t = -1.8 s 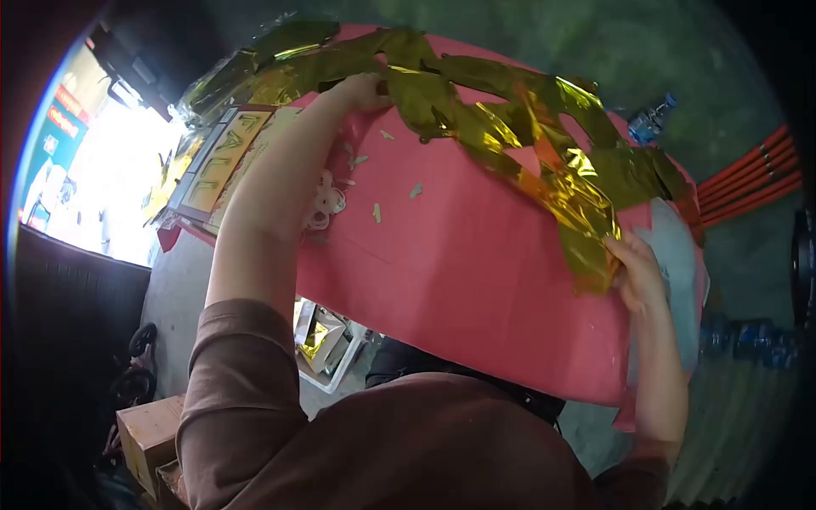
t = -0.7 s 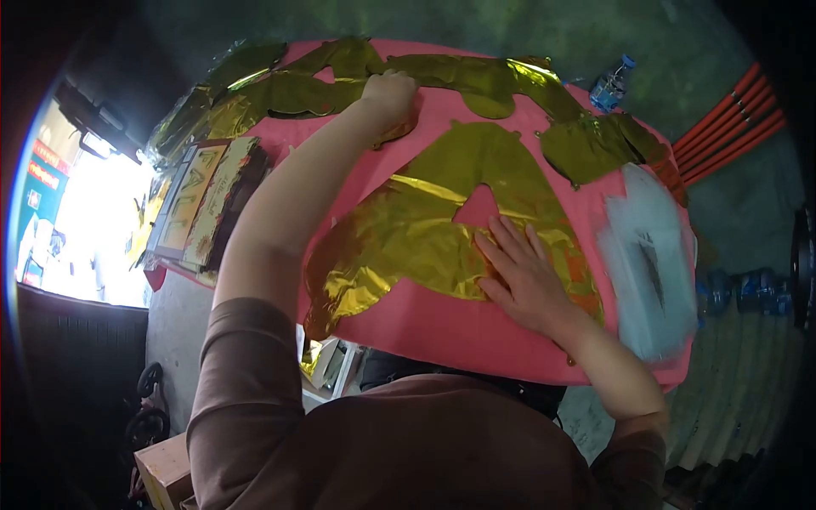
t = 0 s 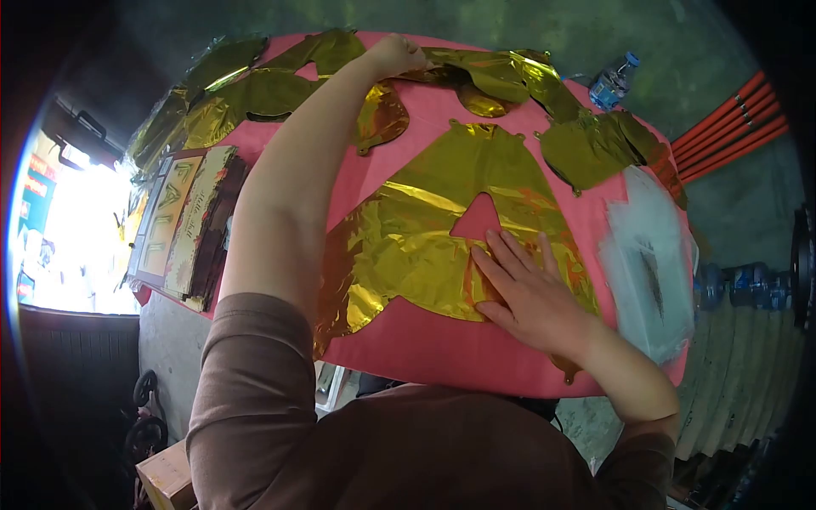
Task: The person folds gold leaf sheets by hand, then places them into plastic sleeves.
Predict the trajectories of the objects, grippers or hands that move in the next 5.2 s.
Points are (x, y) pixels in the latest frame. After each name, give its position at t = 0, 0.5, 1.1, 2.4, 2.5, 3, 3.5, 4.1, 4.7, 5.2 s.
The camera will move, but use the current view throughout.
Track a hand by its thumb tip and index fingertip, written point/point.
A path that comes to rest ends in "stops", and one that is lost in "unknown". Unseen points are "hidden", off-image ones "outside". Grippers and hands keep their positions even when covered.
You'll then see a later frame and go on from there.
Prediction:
gold foil letter F balloon: (478, 71) (501, 65) (663, 59) (487, 240) (487, 240) (482, 249) (480, 253) (477, 257) (482, 248) (482, 248)
left hand: (422, 73)/(414, 63) (462, 70)/(477, 62) (440, 98)/(434, 77) (447, 207)/(459, 170) (448, 208)/(460, 171) (437, 209)/(445, 164) (432, 203)/(445, 160) (456, 179)/(466, 165) (459, 184)/(468, 169) (462, 184)/(468, 169)
right hand: (486, 301)/(481, 247) (467, 82)/(475, 72) (708, 65)/(704, 63) (563, 299)/(539, 271) (535, 274)/(519, 235) (453, 247)/(461, 190) (446, 248)/(459, 192) (438, 249)/(458, 192) (570, 185)/(578, 178) (606, 149)/(610, 155)

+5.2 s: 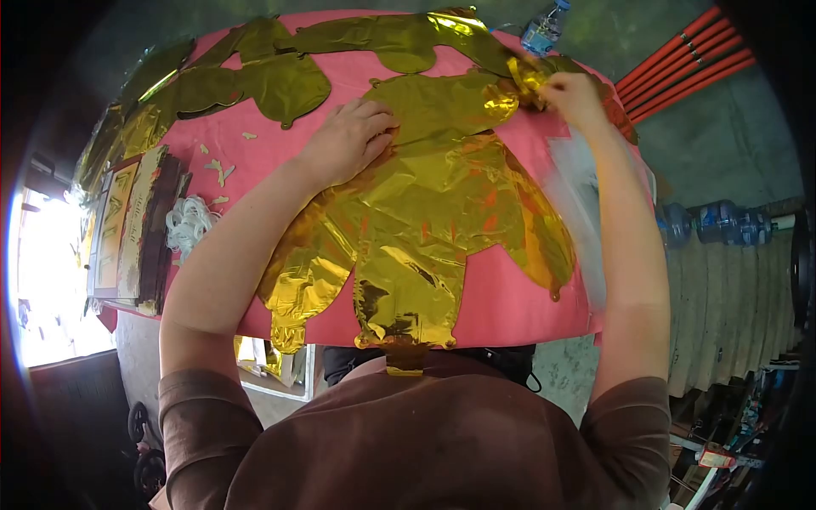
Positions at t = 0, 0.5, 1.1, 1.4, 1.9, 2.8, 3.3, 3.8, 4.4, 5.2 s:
gold foil letter L balloon: (535, 80) (519, 89) (513, 90) (511, 88) (506, 87) (511, 91) (618, 54) (687, 19) (522, 81) (441, 113)
right hand: (539, 87)/(545, 94) (497, 112)/(504, 107) (501, 103)/(496, 90) (505, 109)/(500, 104) (488, 96)/(492, 90) (512, 61)/(513, 80) (673, 28)/(680, 23) unknown

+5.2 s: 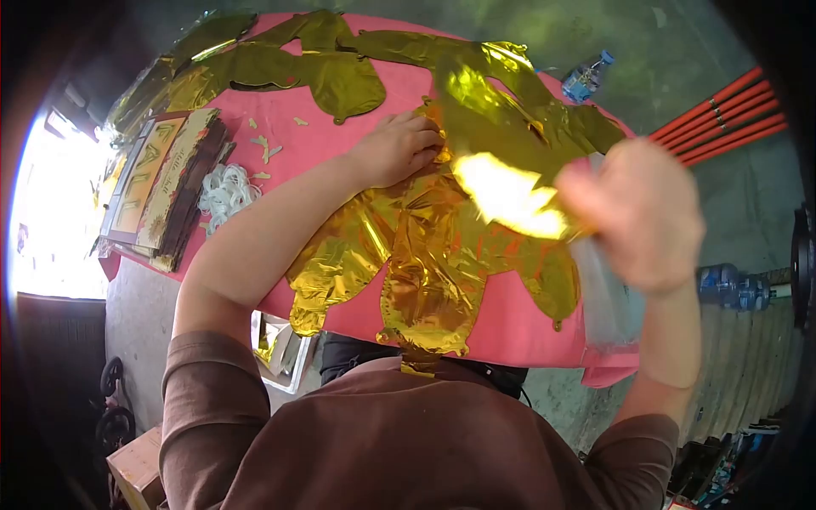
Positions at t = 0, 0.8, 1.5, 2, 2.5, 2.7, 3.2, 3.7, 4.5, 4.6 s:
gold foil letter L balloon: (504, 147) (456, 223) (452, 226) (451, 227) (451, 225) (450, 220) (444, 220) stops
left hand: (432, 157)/(441, 146) (424, 154)/(432, 142) (427, 156)/(436, 137) (422, 152)/(432, 137) (418, 153)/(431, 139) (414, 149)/(430, 135) (419, 138)/(426, 122) (424, 137)/(428, 123) (471, 149)/(478, 140) (469, 147)/(479, 137)
right hand: (579, 208)/(573, 184) (410, 224)/(430, 169) (400, 237)/(422, 175) (402, 225)/(422, 174) unknown

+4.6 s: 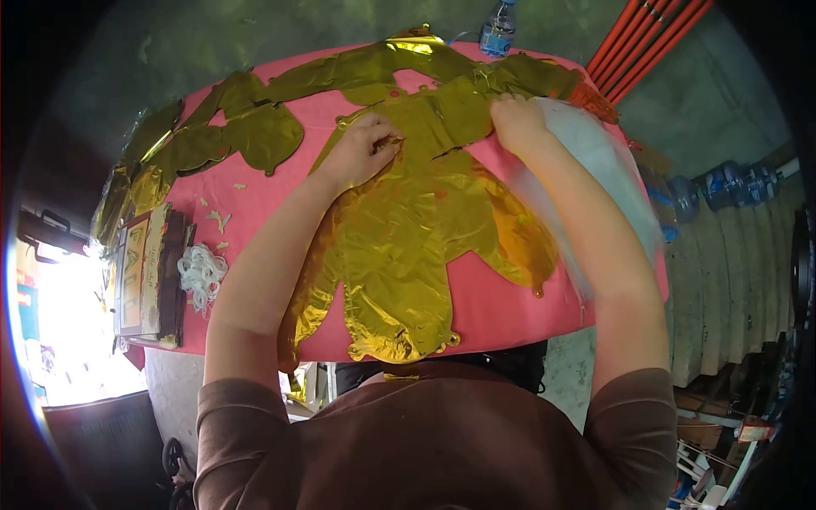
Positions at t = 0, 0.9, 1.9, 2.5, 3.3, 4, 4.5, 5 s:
gold foil letter A balloon: (329, 249) (329, 249) (471, 212) (440, 221) (369, 255) (361, 249) stops
gold foil letter L balloon: (402, 223) (402, 223) (402, 223) (389, 236) (400, 294) (393, 284) (393, 266) (389, 249)
stack of gold foil L balloons: (520, 79) (532, 64) (514, 81) stops
left hand: (392, 148)/(399, 134) (395, 149)/(398, 138) (405, 155)/(410, 133) (392, 157)/(401, 133) (382, 155)/(392, 138) (392, 145)/(388, 143) (350, 81)/(354, 73) (401, 123)/(410, 110)
right hand: (507, 121)/(502, 113) (539, 69)/(541, 68) (474, 164)/(484, 161) (384, 153)/(386, 153) (397, 198)/(405, 156) (390, 210)/(409, 160) stops

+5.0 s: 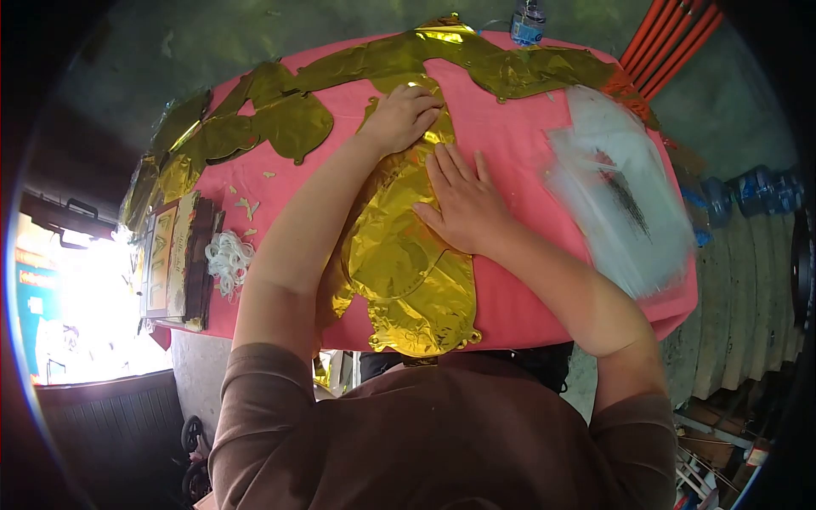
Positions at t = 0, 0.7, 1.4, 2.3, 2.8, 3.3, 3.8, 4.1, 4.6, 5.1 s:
gold foil letter A balloon: (389, 236) (389, 236) (389, 236) (384, 250) (405, 255) (415, 245) (421, 250) (425, 247) (426, 245) (425, 240)
left hand: (431, 114)/(440, 101) (433, 116)/(440, 103) (342, 173)/(343, 149) (347, 257)/(338, 231) (398, 241)/(402, 219) (395, 241)/(388, 190) (400, 243)/(389, 187) (403, 240)/(392, 187) (382, 242)/(386, 200) (383, 231)/(384, 188)
right hand: (418, 205)/(436, 153) (415, 217)/(425, 162) (412, 222)/(422, 162) (410, 227)/(421, 160) (417, 223)/(421, 161) (433, 205)/(419, 162) (423, 198)/(417, 161) (418, 195)/(421, 155) (424, 203)/(421, 155) (429, 207)/(420, 154)

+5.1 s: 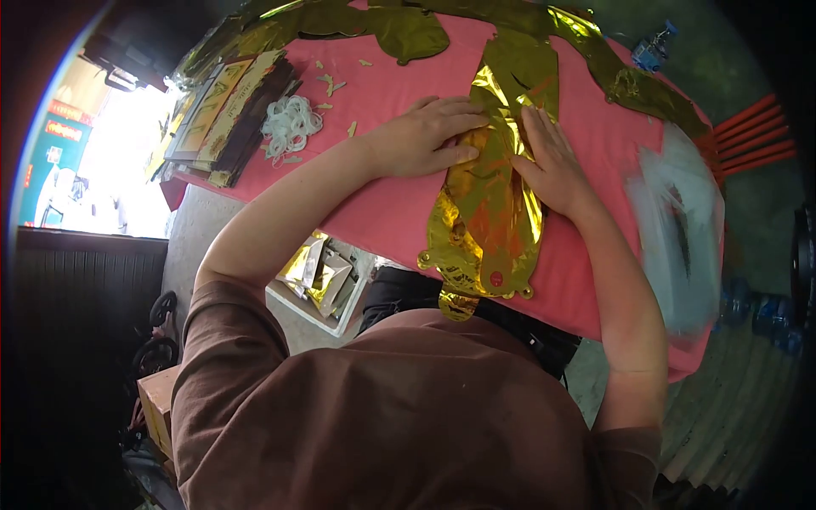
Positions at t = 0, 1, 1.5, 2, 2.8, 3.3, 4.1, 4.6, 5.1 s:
gold foil letter A balloon: (493, 189) (492, 190) (496, 191) (494, 195) (489, 195) (487, 203) (487, 254) (485, 256) (514, 128)
gold foil letter L balloon: (501, 159) (501, 164) (505, 164) (506, 168) (502, 163) (498, 166) (497, 215) (500, 215) (515, 136)
left hand: (471, 155)/(488, 117) (478, 169)/(502, 136) (476, 176)/(501, 138) (476, 174)/(499, 135) (472, 174)/(499, 137) (446, 185)/(477, 158) (442, 229)/(470, 217) (438, 211)/(472, 210) (473, 151)/(463, 152)
right hand: (517, 156)/(528, 106) (514, 157)/(521, 112) (543, 148)/(535, 117) (541, 188)/(540, 147) (512, 189)/(507, 140) (513, 197)/(505, 148) unknown

